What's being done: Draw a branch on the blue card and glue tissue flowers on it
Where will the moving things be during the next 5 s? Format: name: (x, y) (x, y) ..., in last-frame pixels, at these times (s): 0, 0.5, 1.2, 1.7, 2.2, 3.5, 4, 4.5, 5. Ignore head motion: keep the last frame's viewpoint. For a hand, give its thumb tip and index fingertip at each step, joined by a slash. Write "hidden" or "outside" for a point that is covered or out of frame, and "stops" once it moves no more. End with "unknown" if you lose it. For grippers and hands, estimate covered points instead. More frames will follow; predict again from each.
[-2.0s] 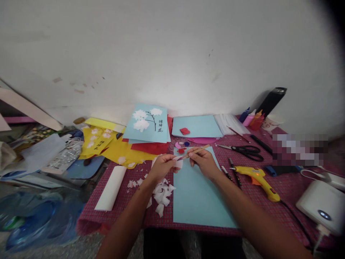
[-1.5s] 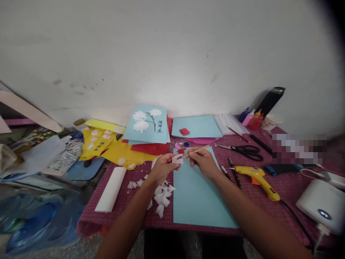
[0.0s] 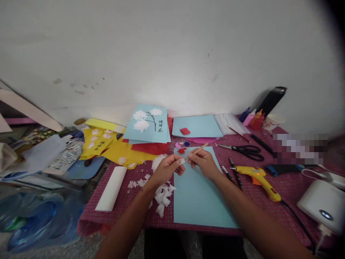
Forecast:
small white tissue square: (181, 161) (181, 161) (181, 160) (165, 171) hidden hidden hidden hidden hidden
left hand: (182, 160)/(183, 161) (183, 162)/(184, 158) (183, 163)/(185, 157) (164, 175)/(169, 166) (149, 172)/(154, 170) (154, 164)/(153, 167) (160, 165)/(154, 167) (156, 165)/(157, 164) (157, 160)/(157, 164)
right hand: (189, 154)/(190, 159) (191, 156)/(189, 155) (189, 154)/(191, 158) (194, 150)/(196, 154) (192, 152)/(194, 155) stops

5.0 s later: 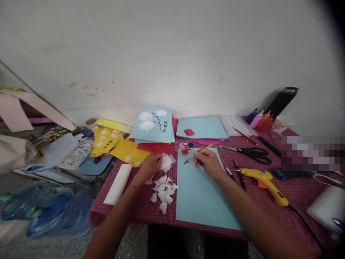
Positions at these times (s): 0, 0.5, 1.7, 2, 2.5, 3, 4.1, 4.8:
small white tissue square: hidden (163, 156) (160, 151) (173, 152) (181, 156) stops
left hand: (161, 159)/(161, 163) (161, 158)/(159, 160) (159, 152)/(157, 159) (174, 152)/(174, 154) (181, 155)/(181, 155) (180, 162)/(182, 156) (181, 157)/(180, 158) (182, 156)/(182, 160)

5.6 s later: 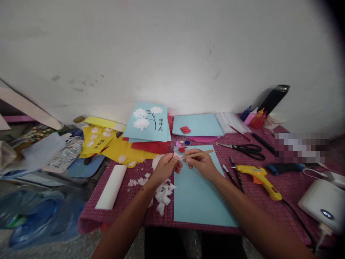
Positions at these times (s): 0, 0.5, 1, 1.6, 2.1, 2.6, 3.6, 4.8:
wooden paintbrush: (196, 154) (198, 157) (197, 155) (198, 153) (197, 153) (197, 154) (195, 151) (200, 148)
small white tissue square: (178, 158) (180, 160) (181, 161) (182, 161) (184, 163) (183, 162) (157, 179) hidden
left hand: (179, 156)/(179, 162) (181, 158)/(180, 164) (181, 157)/(181, 166) (183, 161)/(184, 170) (184, 164)/(185, 173) (182, 165)/(184, 169) (151, 180)/(159, 176) (178, 152)/(178, 153)
right hand: (186, 160)/(185, 155) (182, 164)/(181, 153) (182, 162)/(183, 161) (185, 163)/(184, 162) (187, 163)/(185, 159) (185, 160)/(187, 161) (196, 147)/(194, 150) (200, 146)/(196, 148)

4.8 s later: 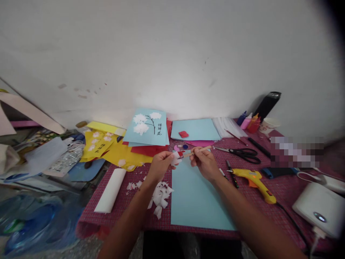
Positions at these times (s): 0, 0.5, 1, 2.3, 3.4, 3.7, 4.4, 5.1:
wooden paintbrush: (196, 152) (192, 154) (192, 154) (193, 157) (189, 153) (191, 154) stops
small white tissue square: (176, 158) (177, 163) (177, 162) (178, 163) (179, 164) (180, 164) (181, 162) (179, 165)
left hand: (175, 155)/(175, 157) (178, 158)/(178, 160) (178, 165)/(179, 158) (178, 161)/(178, 157) (181, 166)/(183, 157) stops
right hand: (195, 149)/(192, 152) (191, 152)/(188, 154) (191, 151)/(190, 154) (180, 167)/(178, 164) (184, 165)/(181, 164) (183, 163)/(183, 164) (185, 163)/(183, 162) (188, 157)/(187, 158)

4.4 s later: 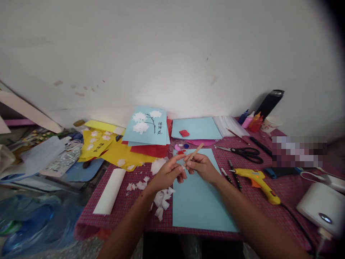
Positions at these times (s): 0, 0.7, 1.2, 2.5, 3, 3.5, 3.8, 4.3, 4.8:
wooden paintbrush: (193, 155) (194, 157) (195, 155) (201, 151) stops
small white tissue square: (182, 163) (180, 166) (157, 181) hidden hidden hidden hidden hidden hidden
left hand: (183, 168)/(185, 156) (181, 166)/(183, 156) (152, 183)/(158, 178) (152, 174)/(153, 175) (154, 171)/(161, 168) (154, 171)/(156, 172) (152, 165)/(150, 168) (152, 160)/(150, 165) (154, 159)/(152, 161)
right hand: (187, 163)/(185, 162) (190, 157)/(188, 158) (193, 153)/(193, 155) (198, 149)/(199, 152) stops

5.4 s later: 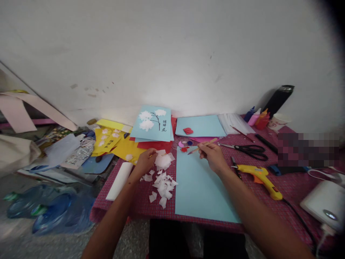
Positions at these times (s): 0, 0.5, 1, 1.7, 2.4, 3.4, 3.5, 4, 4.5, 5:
small white tissue square: (161, 154) (160, 152) (161, 150) (179, 152) (186, 153) (189, 153) (189, 154) stops
left hand: (157, 154)/(157, 156) (157, 153)/(157, 153) (158, 151)/(157, 153) (179, 153)/(174, 156) (186, 157)/(187, 151) (191, 152)/(191, 154) (191, 153)/(191, 155) stops
right hand: (199, 144)/(201, 149) (199, 144)/(201, 149) (199, 144)/(201, 149) (201, 145)/(198, 145) (199, 145)/(198, 147) (199, 146)/(199, 149) (199, 146)/(200, 151) (198, 148)/(199, 151) (197, 150)/(198, 150) (197, 151)/(197, 150)

